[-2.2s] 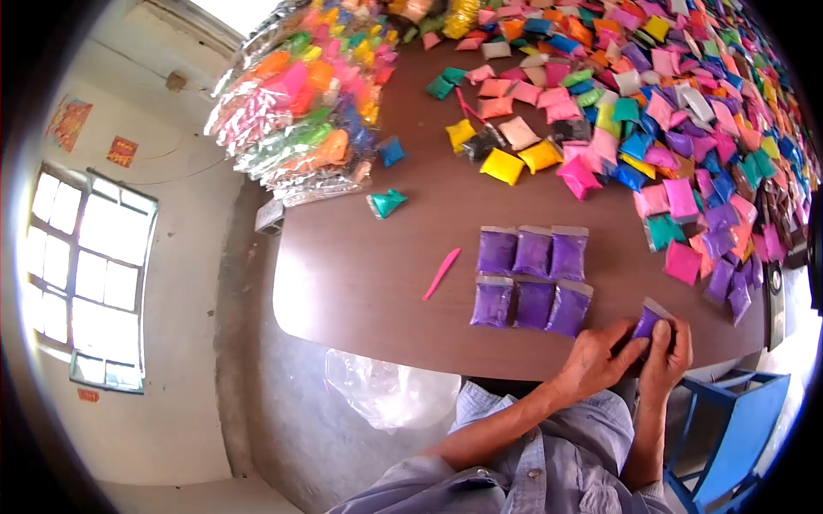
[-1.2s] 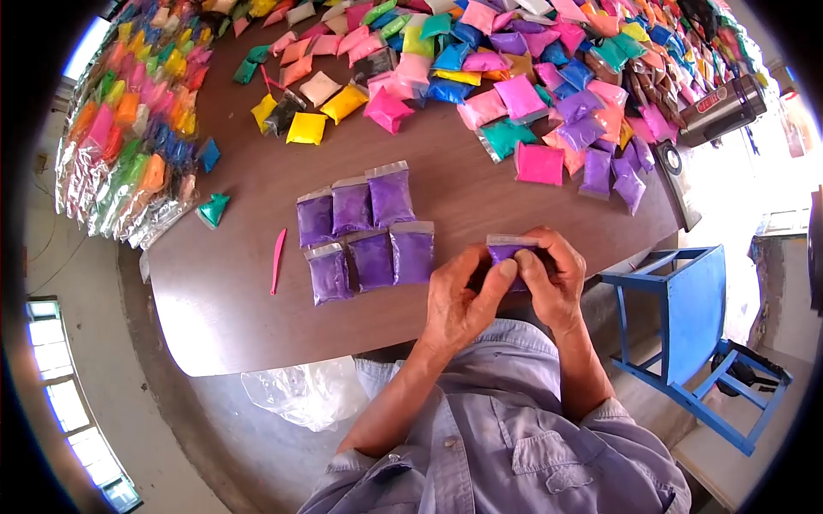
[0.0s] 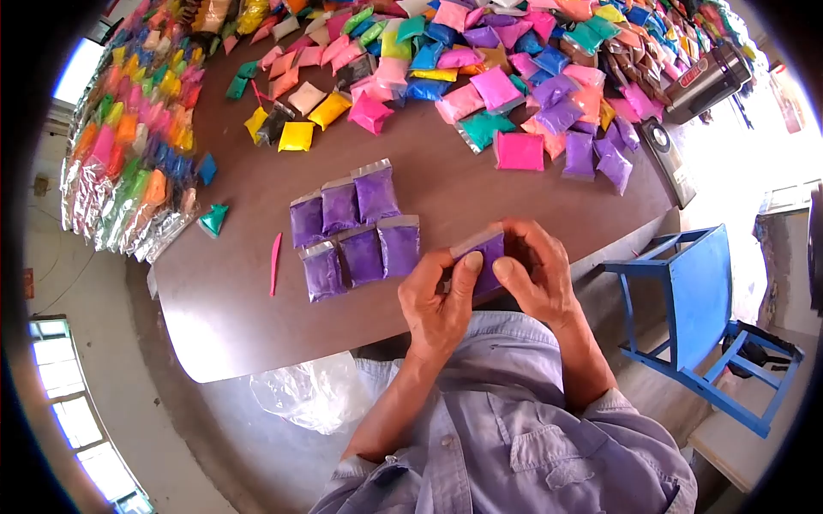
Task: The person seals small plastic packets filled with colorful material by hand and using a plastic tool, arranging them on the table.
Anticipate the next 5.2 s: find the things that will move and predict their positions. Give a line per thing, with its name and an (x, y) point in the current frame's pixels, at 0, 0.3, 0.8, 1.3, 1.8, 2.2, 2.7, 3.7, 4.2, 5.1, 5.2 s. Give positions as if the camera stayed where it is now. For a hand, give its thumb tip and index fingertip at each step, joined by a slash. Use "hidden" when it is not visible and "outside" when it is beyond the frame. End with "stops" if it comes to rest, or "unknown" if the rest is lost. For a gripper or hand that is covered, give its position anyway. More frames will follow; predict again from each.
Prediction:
purple clay packet: (481, 261) (481, 276) (492, 285) (493, 285) (491, 280) (493, 278) (488, 278) (494, 226) (496, 240) (518, 247) (518, 246)
pink plastic tool: (275, 263) (275, 263) (275, 263) (275, 263) (275, 263) (275, 263) (275, 263) (275, 263) (274, 260) (507, 259) (505, 256)
left hand: (475, 258)/(464, 259) (472, 274)/(462, 263) (474, 285)/(466, 276) (488, 291)/(476, 282) (489, 285)/(479, 278) (490, 285)/(479, 276) (470, 290)/(456, 274) (250, 285)/(247, 285) (271, 279)/(264, 276) (488, 276)/(486, 268) (493, 270)/(493, 258)
right hand: (499, 256)/(498, 241) (497, 285)/(499, 268) (499, 297)/(498, 274) (500, 293)/(496, 273) (505, 287)/(505, 270) (505, 285)/(504, 265) (500, 279)/(497, 259) (490, 288)/(491, 233) (498, 272)/(496, 233) (528, 288)/(533, 259) (530, 287)/(535, 257)

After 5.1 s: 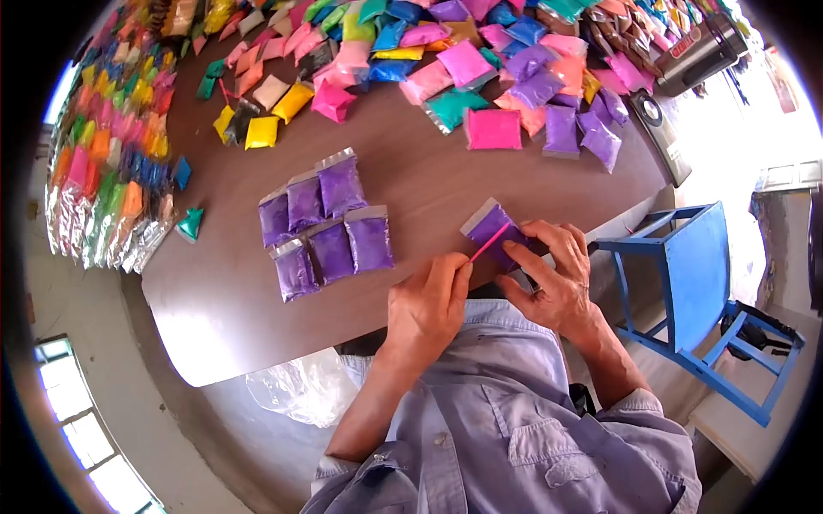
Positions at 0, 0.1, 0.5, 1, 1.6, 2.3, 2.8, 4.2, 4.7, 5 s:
pink plastic tool: (484, 248) (482, 244) (464, 227) (486, 207) (464, 225) (479, 235) (480, 239) (502, 225) (495, 244) (483, 226)
left hand: (462, 268)/(459, 259) (467, 261)/(466, 248) (457, 238)/(454, 232) (481, 212)/(474, 210) (459, 240)/(454, 241) (471, 245)/(465, 247) (473, 251)/(467, 255) (488, 238)/(482, 242) (481, 256)/(472, 257) (476, 240)/(468, 243)
right hand: (509, 278)/(511, 247) (511, 276)/(513, 246) (511, 276)/(514, 247) (511, 276)/(516, 243) (510, 276)/(514, 243) (509, 268)/(514, 241) (508, 261)/(514, 238) (519, 260)/(510, 247) (528, 244)/(525, 224) (519, 250)/(516, 224)

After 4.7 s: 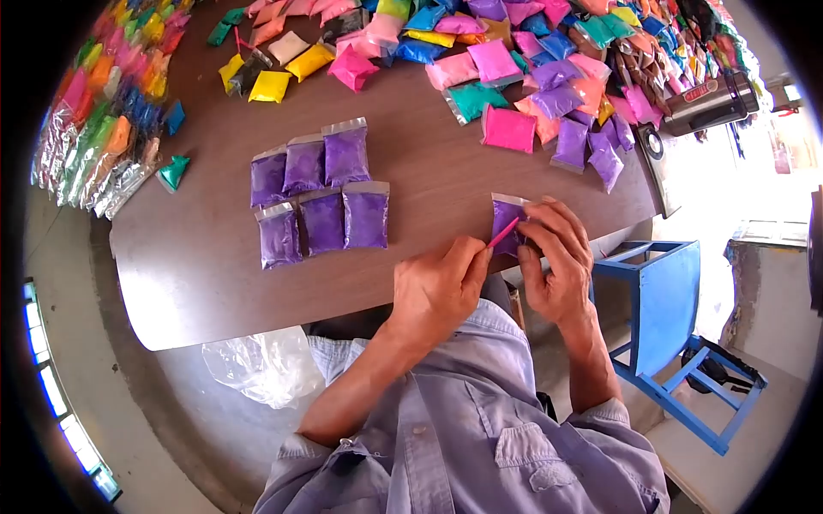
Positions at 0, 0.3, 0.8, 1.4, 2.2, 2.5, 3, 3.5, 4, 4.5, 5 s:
purple clay packet: (508, 224) (507, 225) (507, 225) (505, 226) (498, 227) (495, 228) (494, 226) (423, 229) (323, 224) stops
pink plastic tool: (495, 240) (487, 220) (497, 250) (464, 238) (167, 208) (176, 205) stops
left hand: (481, 249)/(474, 249) (481, 232)/(474, 233) (481, 261)/(476, 264) (456, 254)/(450, 255) (169, 215)/(174, 221) stops
right hand: (527, 245)/(529, 225) (517, 249)/(519, 224) (519, 234)/(520, 222) (519, 231)/(522, 220) (490, 261)/(504, 222) (479, 266)/(494, 222) (483, 256)/(489, 218) (418, 264)/(404, 237) (330, 254)/(305, 232) (317, 256)/(300, 227) (419, 242)/(414, 224)

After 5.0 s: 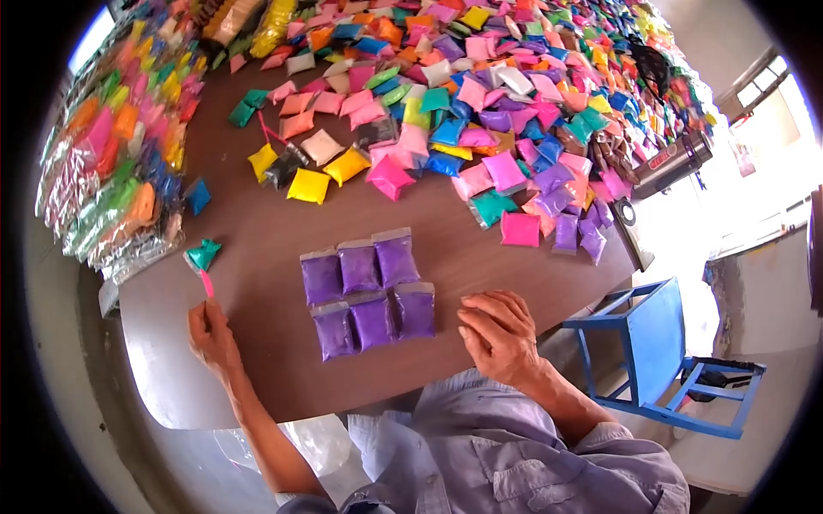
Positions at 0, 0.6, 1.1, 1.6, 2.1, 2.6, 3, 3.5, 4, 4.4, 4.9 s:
right hand: (467, 328)/(465, 315) (477, 322)/(479, 310) (479, 322)/(482, 311) (475, 323)/(477, 312) (475, 323)/(474, 310) (476, 318)/(475, 311) (478, 318)/(478, 308) (481, 319)/(483, 311) (532, 242)/(536, 227) (613, 168)/(615, 162) (605, 174)/(606, 159)

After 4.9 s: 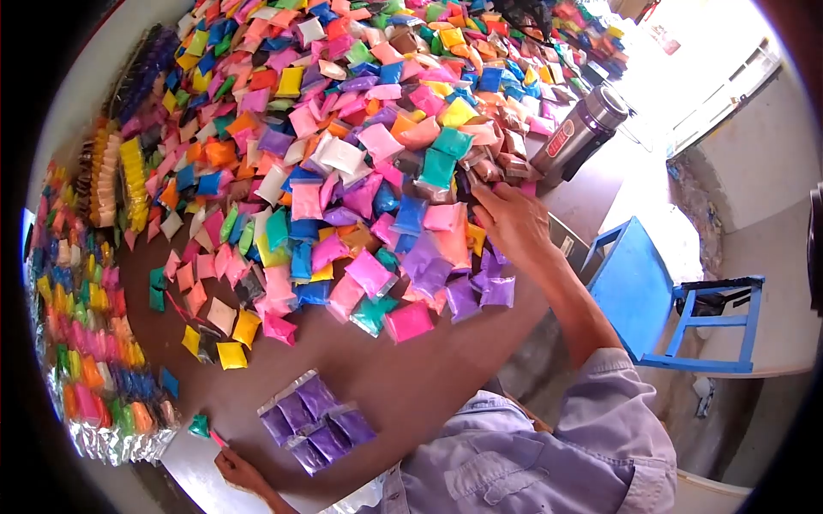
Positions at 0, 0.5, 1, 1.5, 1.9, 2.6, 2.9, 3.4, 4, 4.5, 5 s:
purple clay packet: hidden hidden (460, 223) (394, 374) (390, 407) (398, 427) (399, 445) (400, 460) (391, 451) (394, 412) (378, 433)
left hand: (223, 449)/(226, 450) (222, 448)/(225, 449) (222, 447)/(225, 448) (226, 449)/(227, 449) (229, 450)/(232, 453) (343, 463)/(334, 455) (395, 448)/(382, 440) (394, 462)/(389, 456) (382, 464)/(382, 460) (391, 427)/(391, 428) (384, 446)/(386, 442)
right hand: (482, 214)/(479, 194) (481, 179)/(485, 171) (481, 221)/(484, 217) (413, 383)/(390, 357) (391, 408)/(384, 400) (399, 415)/(389, 417) (400, 438)/(388, 441) (403, 451)/(396, 456) (390, 444)/(377, 439) (397, 402)/(385, 401) (381, 430)/(371, 422)

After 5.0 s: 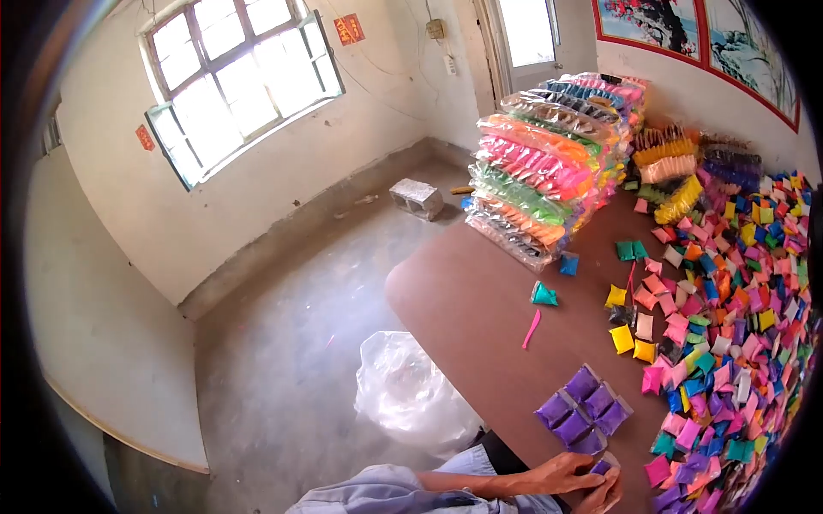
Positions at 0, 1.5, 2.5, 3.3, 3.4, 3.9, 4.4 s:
purple clay packet: (603, 468) (576, 495) (599, 501) (594, 496) stops
left hand: (598, 474)/(586, 474) (577, 489)/(572, 493) (607, 495)/(599, 495) (588, 500)/(580, 498) stops
right hand: (612, 470)/(605, 461) (585, 493)/(583, 490) (606, 505)/(605, 501) (602, 501)/(597, 496) (600, 502)/(596, 496) stops

